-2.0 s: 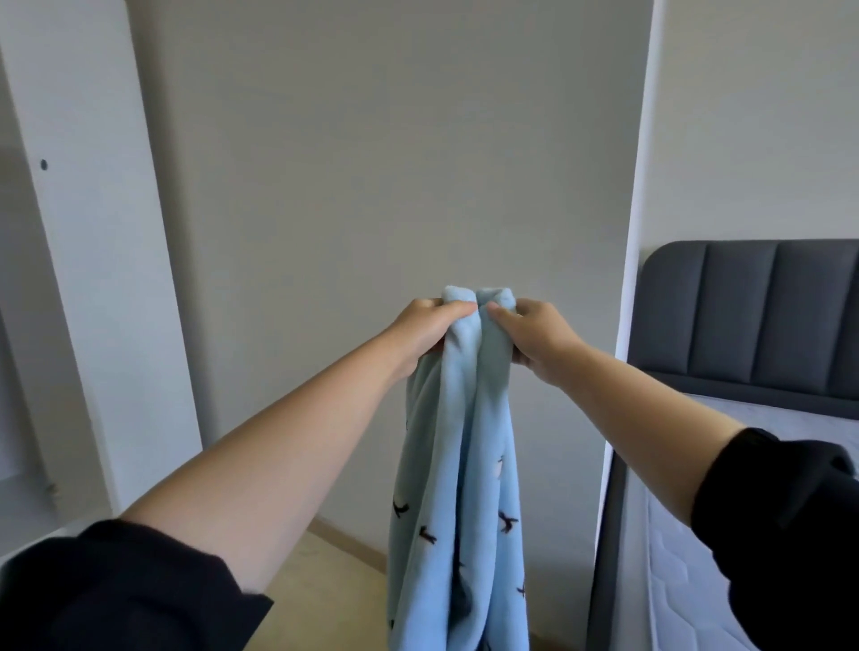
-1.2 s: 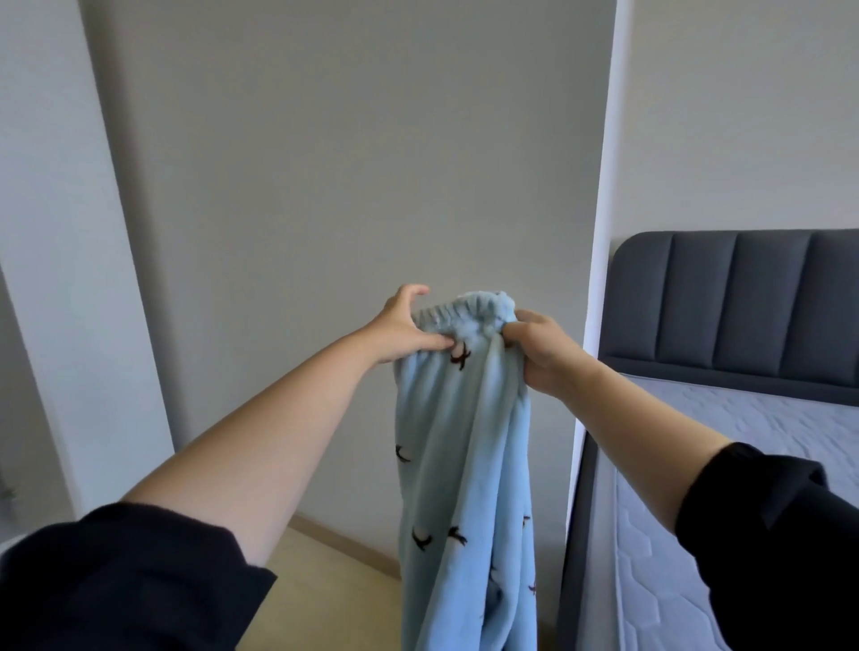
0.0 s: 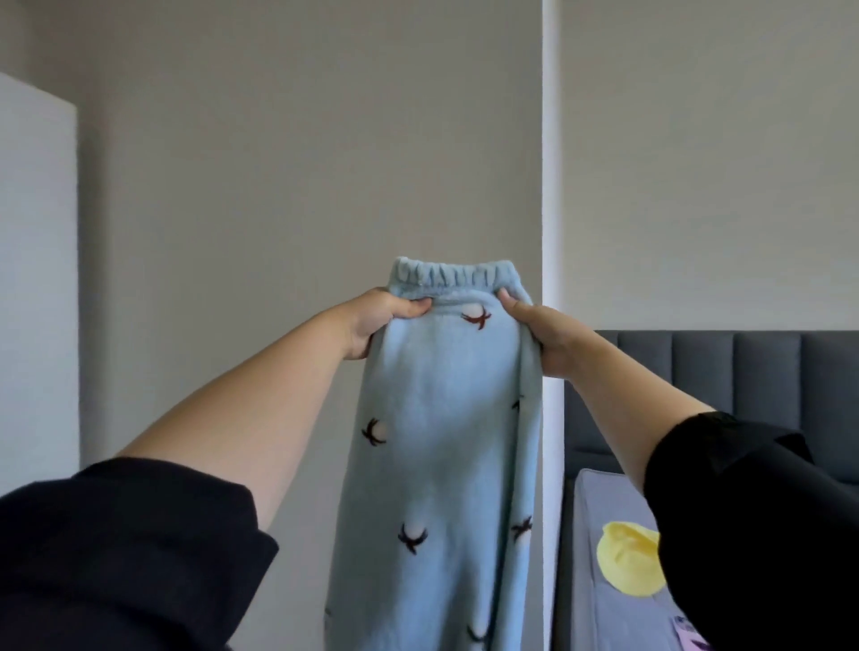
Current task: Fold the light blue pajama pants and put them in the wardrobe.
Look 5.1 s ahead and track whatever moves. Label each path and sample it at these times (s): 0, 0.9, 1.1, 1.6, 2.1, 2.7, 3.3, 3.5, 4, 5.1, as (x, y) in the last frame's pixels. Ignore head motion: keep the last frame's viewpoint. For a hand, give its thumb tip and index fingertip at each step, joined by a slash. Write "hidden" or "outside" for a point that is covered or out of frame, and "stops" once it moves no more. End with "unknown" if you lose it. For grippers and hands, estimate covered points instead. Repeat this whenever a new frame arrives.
light blue pajama pants: (440, 463) (745, 416) (715, 427) (714, 286) (758, 510) (742, 399) (777, 400) (761, 627) outside outside
left hand: (430, 306)/(438, 312) (683, 336)/(709, 335) (679, 361)/(664, 355) (722, 163)/(728, 165) (717, 363)/(716, 353) (721, 277)/(729, 277) (752, 375)/(745, 393) (746, 610)/(746, 615) outside outside
right hand: (492, 291)/(474, 313) (790, 327)/(767, 334) (760, 375)/(771, 376) (842, 162)/(818, 150) (808, 363)/(801, 374) (821, 287)/(813, 278) (851, 412)/(823, 386) outside outside outside

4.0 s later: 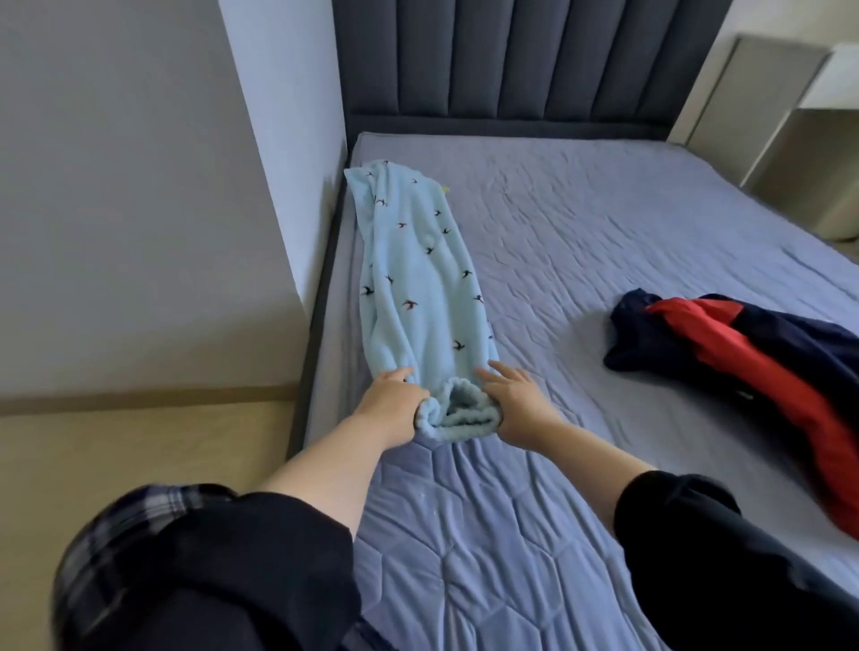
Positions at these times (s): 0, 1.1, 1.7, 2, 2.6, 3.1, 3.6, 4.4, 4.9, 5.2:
light blue pajama pants: (423, 302) (416, 385) (411, 346) (409, 348) (413, 352) (411, 357) (411, 357) (430, 412) (416, 365) (415, 367)
left hand: (412, 416)/(425, 406) (409, 504)/(421, 506) (387, 361)/(382, 328) (400, 396)/(397, 368) (387, 383)/(361, 383) (381, 402)/(373, 379) (427, 479)/(427, 414) (389, 383)/(412, 393) (330, 329)/(366, 338) (389, 382)/(365, 370)
right hand: (494, 415)/(480, 400) (491, 504)/(464, 493) (451, 347)/(457, 318) (447, 388)/(456, 369) (458, 390)/(491, 398) (467, 404)/(484, 375) (466, 477)/(448, 432) (501, 450)/(469, 459) (466, 311)/(476, 284) (432, 373)/(436, 348)

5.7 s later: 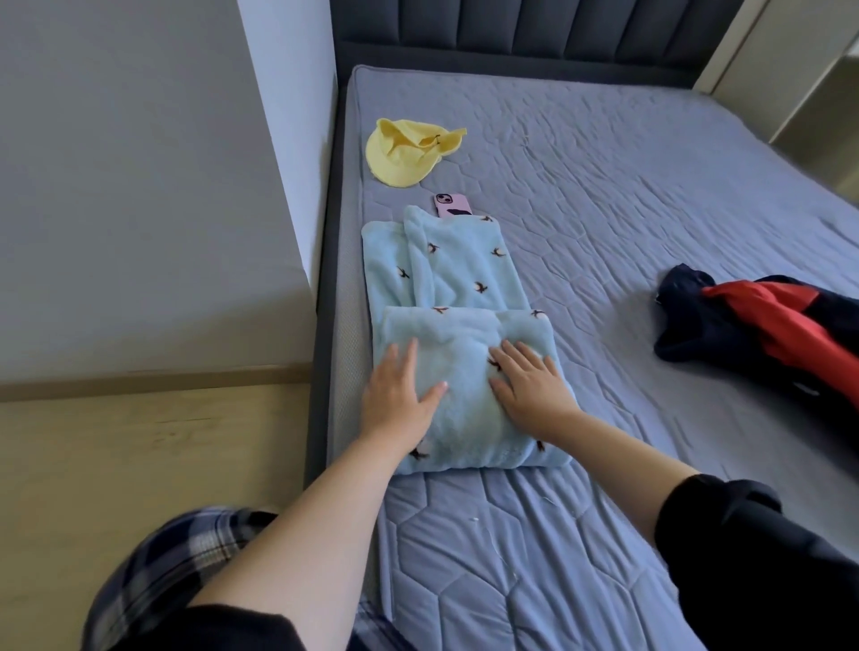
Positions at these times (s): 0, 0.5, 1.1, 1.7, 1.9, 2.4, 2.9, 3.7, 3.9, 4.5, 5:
light blue pajama pants: (459, 360) (465, 359) (460, 368) (472, 403) (507, 444) (473, 403) (478, 406) (467, 392) (432, 343) outside outside
left hand: (441, 379)/(411, 336) (432, 373)/(431, 385) (432, 381)/(438, 351) (435, 379)/(456, 414) (440, 390)/(460, 426) (410, 333)/(358, 292) (430, 380)/(418, 348) (403, 368)/(393, 336) (358, 329)/(338, 315) unknown
right hand: (491, 377)/(490, 346) (539, 354)/(541, 377) (482, 470)/(485, 410) (521, 442)/(498, 424) (578, 430)/(522, 418) (503, 325)/(502, 298) (511, 354)/(538, 364) (510, 359)/(511, 362) (473, 306)/(473, 311) outside unknown

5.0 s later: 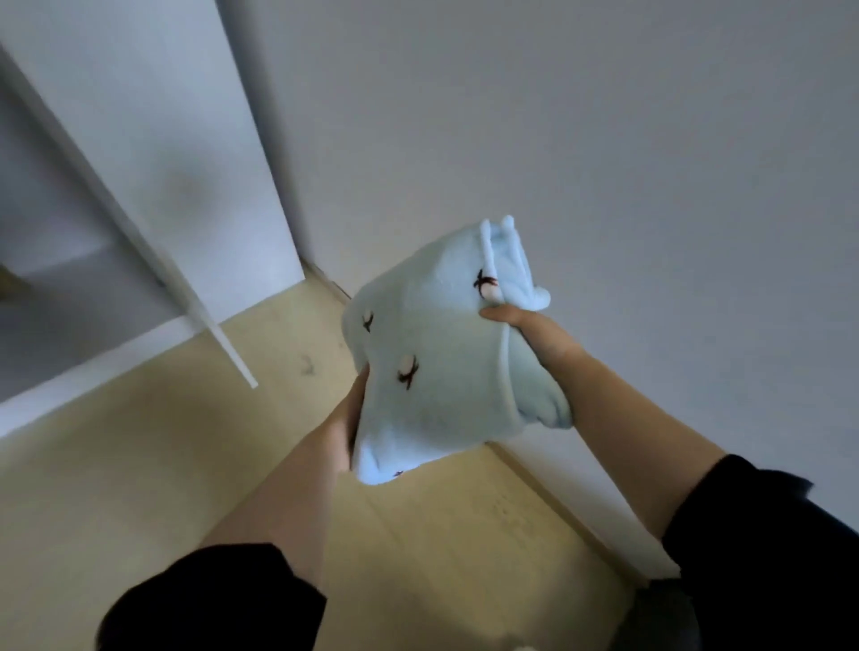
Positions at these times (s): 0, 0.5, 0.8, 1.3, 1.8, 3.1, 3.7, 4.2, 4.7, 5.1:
light blue pajama pants: (443, 352) outside outside outside hidden outside outside outside hidden hidden
left hand: (382, 351)/(400, 386) outside/(77, 264) outside unknown
right hand: (479, 314)/(482, 315) outside/(109, 59) outside outside unknown

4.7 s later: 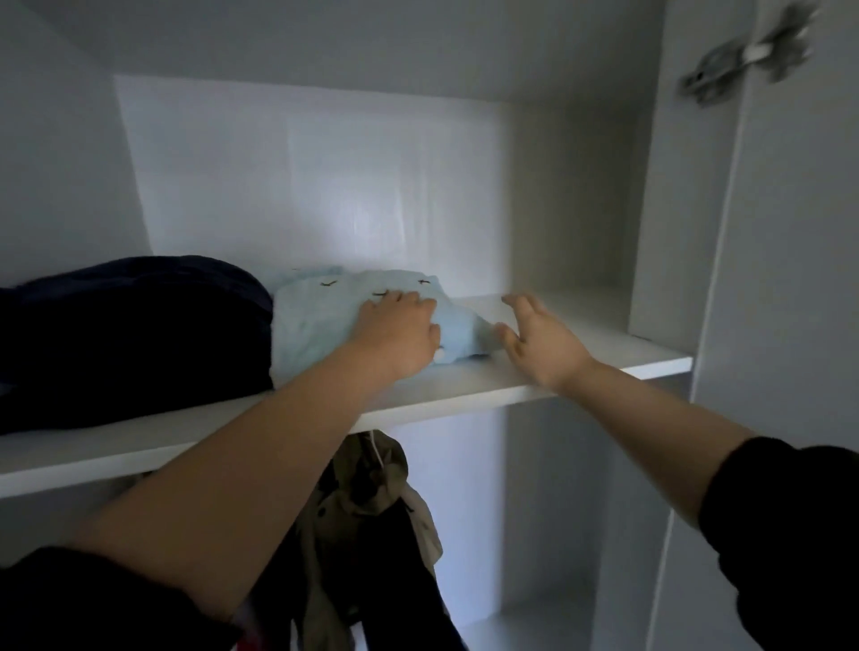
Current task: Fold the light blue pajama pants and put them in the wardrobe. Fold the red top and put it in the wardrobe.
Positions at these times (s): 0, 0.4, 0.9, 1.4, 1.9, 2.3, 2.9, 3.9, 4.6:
light blue pajama pants: (369, 322) (467, 348) hidden hidden hidden hidden hidden hidden hidden
left hand: (432, 320)/(429, 298) outside unknown
right hand: (497, 325)/(505, 295) outside unknown

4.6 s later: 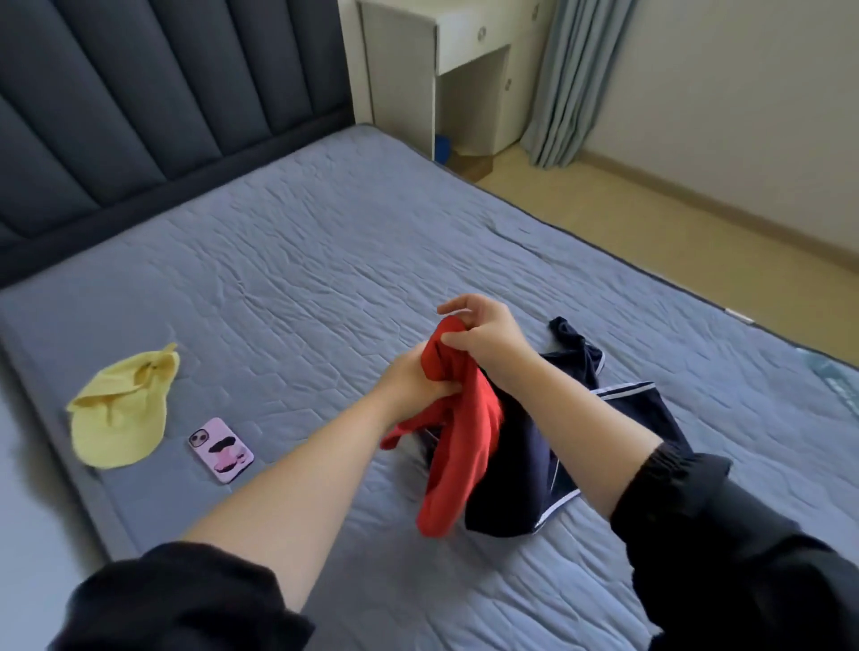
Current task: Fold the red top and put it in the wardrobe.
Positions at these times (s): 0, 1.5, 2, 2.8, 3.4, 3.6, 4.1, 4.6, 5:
red top: (459, 423) (239, 559) (283, 545) (296, 627) outside outside outside outside outside
navy garment with white stripes: (550, 436) (504, 396) stops
left hand: (459, 386)/(456, 353) (159, 518)/(125, 502) (269, 606)/(254, 571) outside/(258, 626) outside outside outside outside outside
right hand: (447, 344)/(437, 317) (282, 465)/(299, 434) (338, 577)/(334, 539) (330, 575)/(322, 555) outside (257, 641)/(265, 636) (281, 644)/(287, 650) (180, 588)/(169, 578) (83, 566)/(78, 586)

